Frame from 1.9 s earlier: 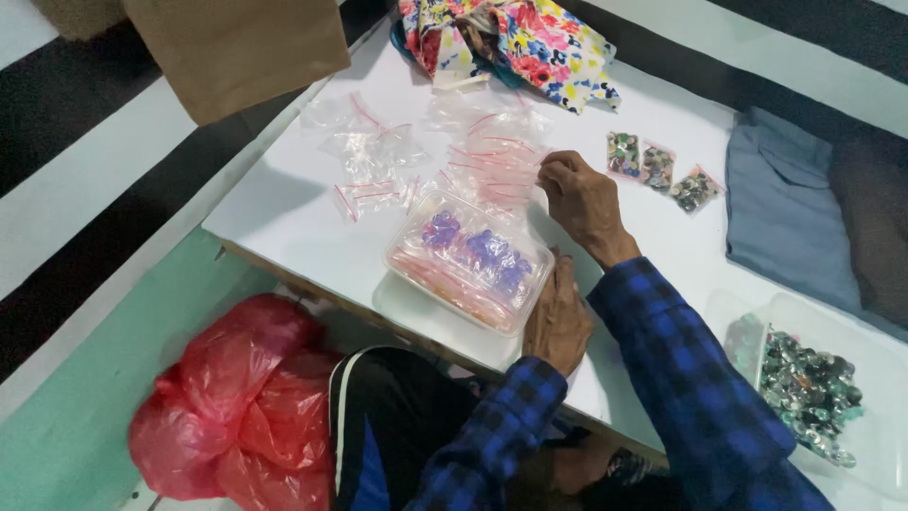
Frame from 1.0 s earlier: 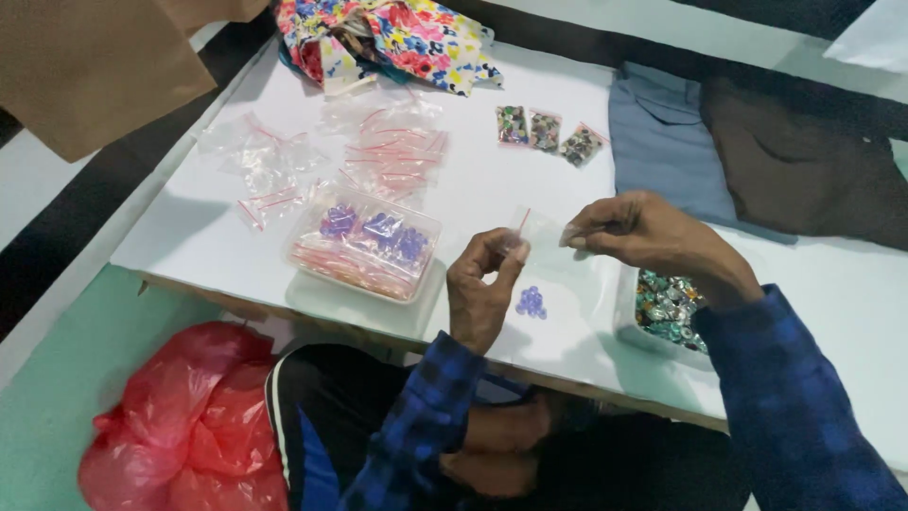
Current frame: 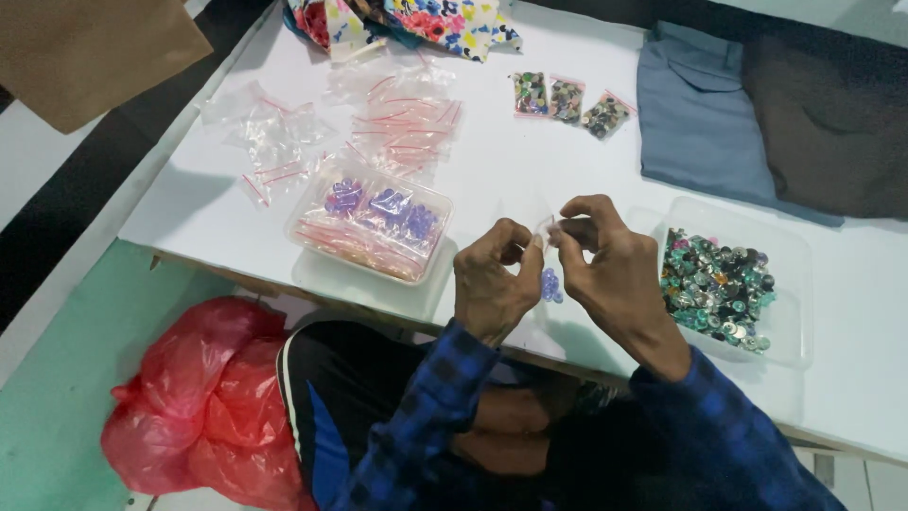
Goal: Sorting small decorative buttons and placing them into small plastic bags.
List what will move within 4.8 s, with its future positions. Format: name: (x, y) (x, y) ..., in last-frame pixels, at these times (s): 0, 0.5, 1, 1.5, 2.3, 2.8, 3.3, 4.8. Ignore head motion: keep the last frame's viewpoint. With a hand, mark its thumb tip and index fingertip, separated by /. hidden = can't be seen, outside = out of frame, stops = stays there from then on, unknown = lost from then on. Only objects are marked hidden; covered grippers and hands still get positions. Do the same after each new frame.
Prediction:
small clear zip bag with red seal: (541, 223) (538, 227) (561, 246) (575, 261) (519, 257) (520, 251) (512, 248) (499, 249)
left hand: (534, 240)/(533, 254) (531, 246)/(524, 262) (545, 252)/(540, 267) (568, 277)/(573, 261) (512, 265)/(517, 233) (511, 260)/(522, 234) (504, 258)/(514, 231) (502, 255)/(501, 226)
right hand: (557, 232)/(563, 214) (560, 241)/(539, 230) (580, 253)/(558, 253) (607, 267)/(584, 264) (563, 297)/(553, 278) (562, 287)/(550, 277) (559, 285)/(554, 270) (560, 269)/(547, 256)

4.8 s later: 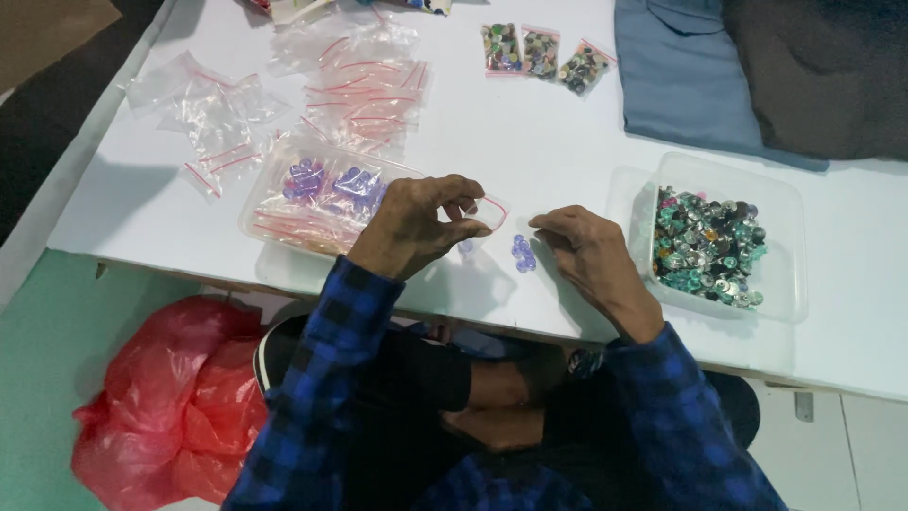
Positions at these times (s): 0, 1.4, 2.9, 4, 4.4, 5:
small clear zip bag with red seal: (481, 221) (486, 222) (489, 221) (494, 218) (536, 206) (520, 228)
bunch of small purple buttons: (524, 254) (524, 254) (475, 245) (479, 247) (526, 238) (519, 251)
left hand: (485, 228)/(481, 195) (498, 225)/(490, 190) (498, 227)/(488, 195) (506, 229)/(494, 197) (553, 208)/(520, 165) (533, 178)/(513, 190)
right hand: (547, 237)/(532, 224) (506, 204)/(490, 191) (533, 201)/(528, 186) (511, 213)/(511, 170) (546, 216)/(564, 150) (534, 194)/(526, 191)

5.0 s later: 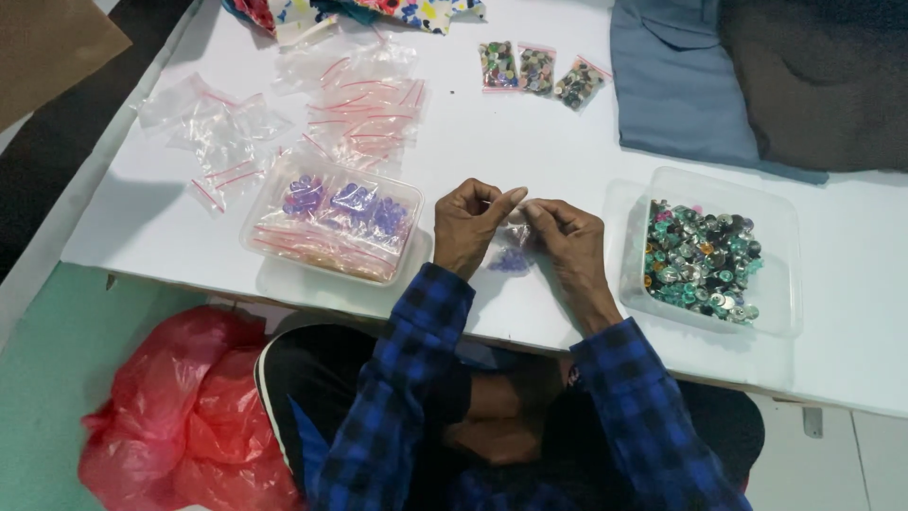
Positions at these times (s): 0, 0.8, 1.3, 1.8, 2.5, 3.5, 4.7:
small clear zip bag with red seal: (512, 238) (500, 223) (510, 211) (428, 218) (305, 218) (306, 217) (339, 218)
bunch of small purple buttons: (511, 261) (494, 250) (509, 229) (442, 215) (293, 197) (299, 193) (346, 201)
left hand: (525, 190)/(505, 202) (492, 186)/(483, 193) (485, 192)/(476, 198) (385, 237)/(353, 225) (300, 224)/(279, 212) (312, 220)/(268, 204) (692, 270)/(704, 266)
right hand: (525, 206)/(517, 203) (492, 238)/(493, 216) (519, 216)/(520, 203) (434, 193)/(448, 178) (309, 220)/(294, 193) (315, 208)/(293, 175) (747, 240)/(722, 235)

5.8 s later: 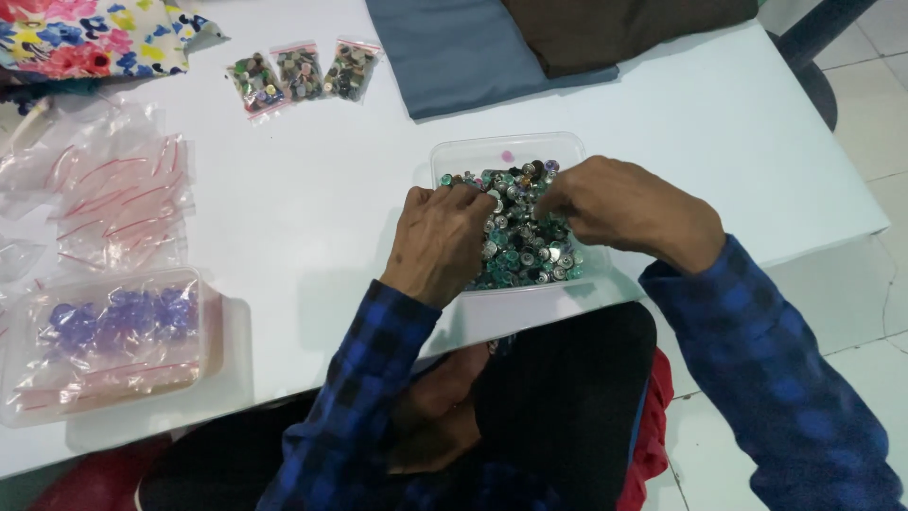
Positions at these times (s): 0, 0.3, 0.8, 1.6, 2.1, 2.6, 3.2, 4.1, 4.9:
left hand: (471, 223)/(490, 215) (476, 217)/(491, 213) (470, 210)/(485, 192) (470, 207)/(481, 205) (471, 212)/(481, 209) (474, 230)/(488, 217) (470, 233)/(488, 215) (474, 235)/(490, 220) (489, 231)/(488, 208)
right hand: (569, 211)/(549, 214) (549, 240)/(525, 235) (555, 227)/(532, 228) (551, 201)/(530, 195) (512, 206)/(497, 198) (563, 226)/(546, 232) (572, 207)/(553, 217) (530, 237)/(529, 231) (506, 219)/(498, 197)

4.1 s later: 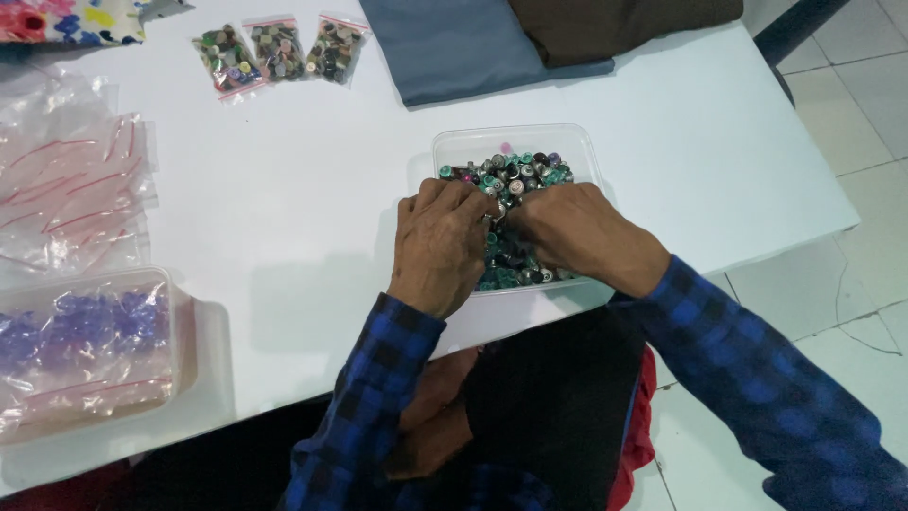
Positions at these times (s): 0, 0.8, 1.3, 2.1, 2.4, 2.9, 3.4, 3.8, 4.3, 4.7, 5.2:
left hand: (479, 231)/(497, 215) (497, 227)/(498, 203) (494, 225)/(501, 212) (491, 214)/(492, 199) (487, 217)/(488, 203) stops
right hand: (535, 233)/(533, 227) (519, 214)/(510, 191) (525, 217)/(513, 213) (568, 199)/(539, 190) (535, 230)/(510, 213) (568, 241)/(531, 235) (573, 220)/(554, 222) (554, 220)/(538, 218) (561, 226)/(543, 222) (547, 220)/(528, 221) (560, 243)/(535, 243)

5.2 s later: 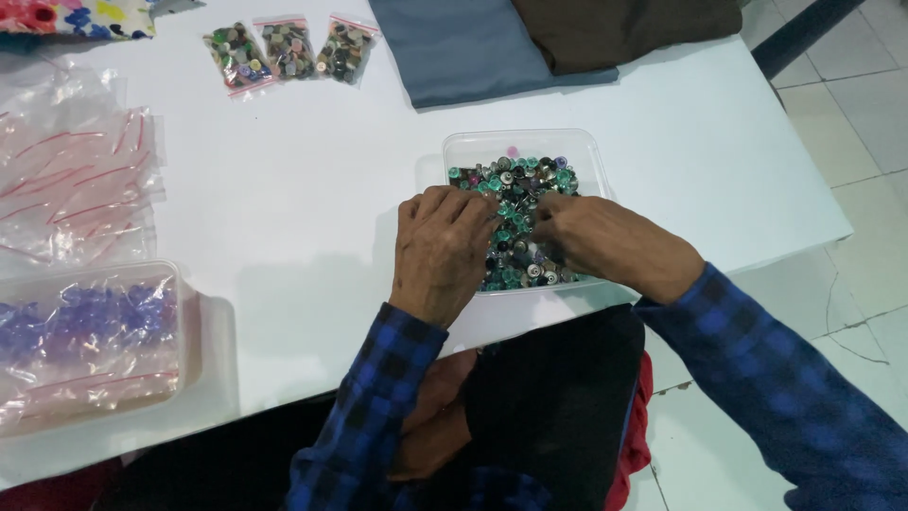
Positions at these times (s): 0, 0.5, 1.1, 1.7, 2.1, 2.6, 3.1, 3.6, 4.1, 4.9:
single translucent purple button: hidden hidden hidden hidden (315, 267) (329, 275) (334, 273) stops
single translucent purple button: hidden hidden (509, 214) (496, 207) (348, 270) stops
left hand: (491, 223)/(498, 209) (494, 223)/(497, 213) (511, 226)/(504, 216) (495, 219)/(489, 208) (321, 271)/(311, 262) (333, 282)/(328, 267) (336, 284)/(332, 262) (344, 291)/(321, 252) (488, 286)/(489, 274) (484, 241)/(493, 236)
right hand: (564, 246)/(538, 247) (552, 251)/(529, 252) (517, 220)/(507, 214) (496, 197)/(492, 185) (333, 282)/(321, 263) (339, 285)/(325, 248) (345, 283)/(332, 247) (347, 294)/(327, 255) (499, 262)/(460, 258) (538, 247)/(506, 245)

